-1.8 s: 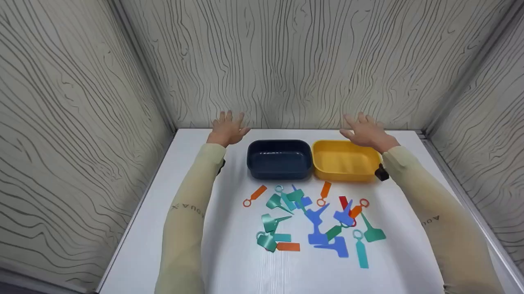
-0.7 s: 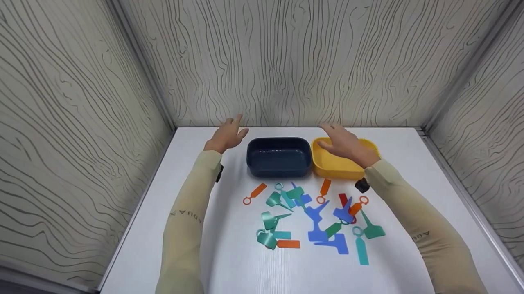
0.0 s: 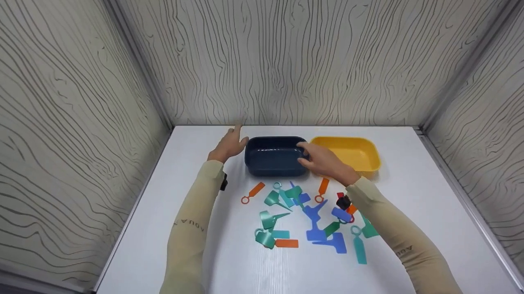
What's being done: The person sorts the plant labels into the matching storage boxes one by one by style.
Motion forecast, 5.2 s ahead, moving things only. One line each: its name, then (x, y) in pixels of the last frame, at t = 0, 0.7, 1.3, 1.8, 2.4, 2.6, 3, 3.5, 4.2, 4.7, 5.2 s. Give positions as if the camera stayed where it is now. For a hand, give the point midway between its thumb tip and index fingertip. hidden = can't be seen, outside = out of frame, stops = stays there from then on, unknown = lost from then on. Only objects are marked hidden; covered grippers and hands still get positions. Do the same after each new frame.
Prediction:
green T-shaped plant label: (274, 199) (274, 199) (274, 199) (273, 198) (273, 198) (274, 198) (273, 197) (281, 183) (304, 158) (318, 150) (323, 161)
left hand: (251, 138) (250, 145) (252, 156) (249, 159) (252, 162) stops
right hand: (304, 160) (289, 190) (287, 205) (286, 209) (287, 209) (287, 209) (286, 207) (293, 194) (317, 170) (330, 162) (340, 156)

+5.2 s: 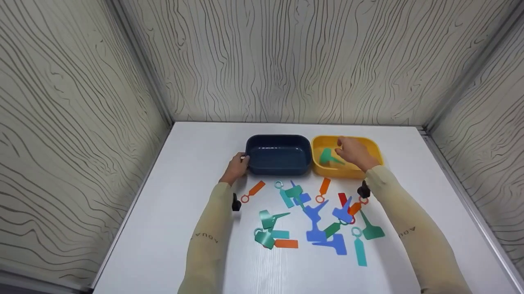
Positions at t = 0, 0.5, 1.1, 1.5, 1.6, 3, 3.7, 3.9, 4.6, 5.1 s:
green T-shaped plant label: (269, 218) (269, 218) (269, 218) (269, 218) (269, 218) (266, 218) (264, 215) (264, 215) (269, 206) (286, 191)
right hand: (342, 156) (328, 162) (301, 179) (280, 205) (276, 211) (269, 226) (268, 223) (267, 221) (271, 207) (288, 190)

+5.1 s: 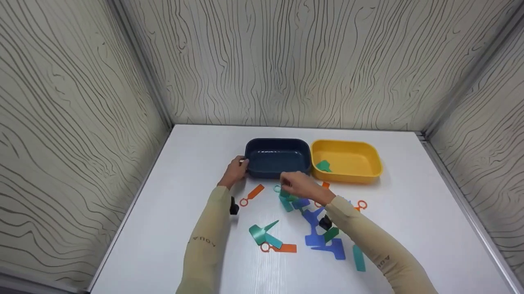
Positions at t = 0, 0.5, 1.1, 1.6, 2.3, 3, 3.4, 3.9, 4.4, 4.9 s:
green T-shaped plant label: (285, 194) (309, 172) (331, 163) (338, 163) (334, 166) (329, 168) stops
right hand: (287, 194) (312, 173) (332, 165) (341, 165) (330, 172) (299, 197) (284, 211) (269, 232) (262, 239) (260, 243)

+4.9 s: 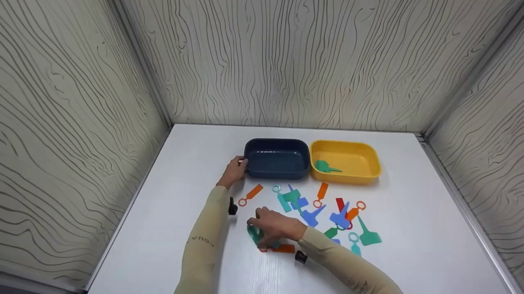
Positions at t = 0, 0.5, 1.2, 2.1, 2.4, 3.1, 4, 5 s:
green T-shaped plant label: (255, 234) (255, 236) (262, 224) (296, 180) (311, 168) (334, 159) (336, 169) (336, 169)
right hand: (258, 243) (257, 244) (264, 231) (298, 188) (314, 175) (336, 165) (337, 168) (310, 192)

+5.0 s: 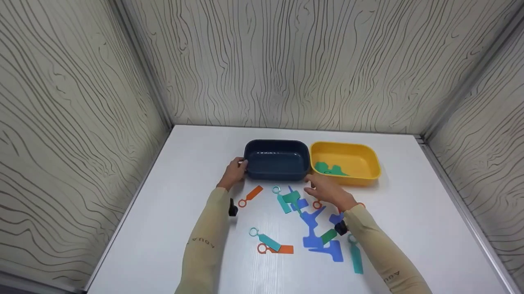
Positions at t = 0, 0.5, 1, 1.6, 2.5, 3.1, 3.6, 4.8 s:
green T-shaped plant label: (292, 198) (292, 198) (292, 198) (296, 199) (319, 170) (338, 161) (348, 152) hidden
right hand: (310, 194) (300, 202) (297, 204) (301, 197) (330, 170) (348, 160) (362, 153) (336, 172)

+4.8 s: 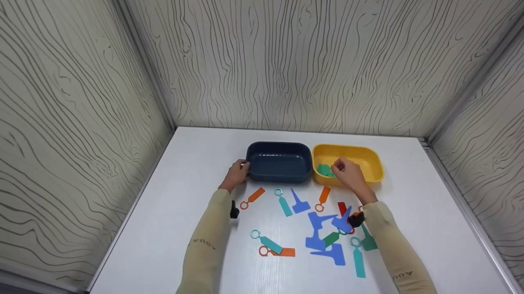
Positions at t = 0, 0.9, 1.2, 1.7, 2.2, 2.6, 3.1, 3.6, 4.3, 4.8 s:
blue T-shaped plant label: (299, 204) (299, 204) (299, 204) (300, 204) (300, 199) (308, 185) (333, 167) (349, 166) (346, 175) (346, 175)
right hand: (339, 174) (311, 211) (310, 214) (311, 213) (311, 209) (318, 194) (344, 174) (361, 173) (366, 173) (351, 186)

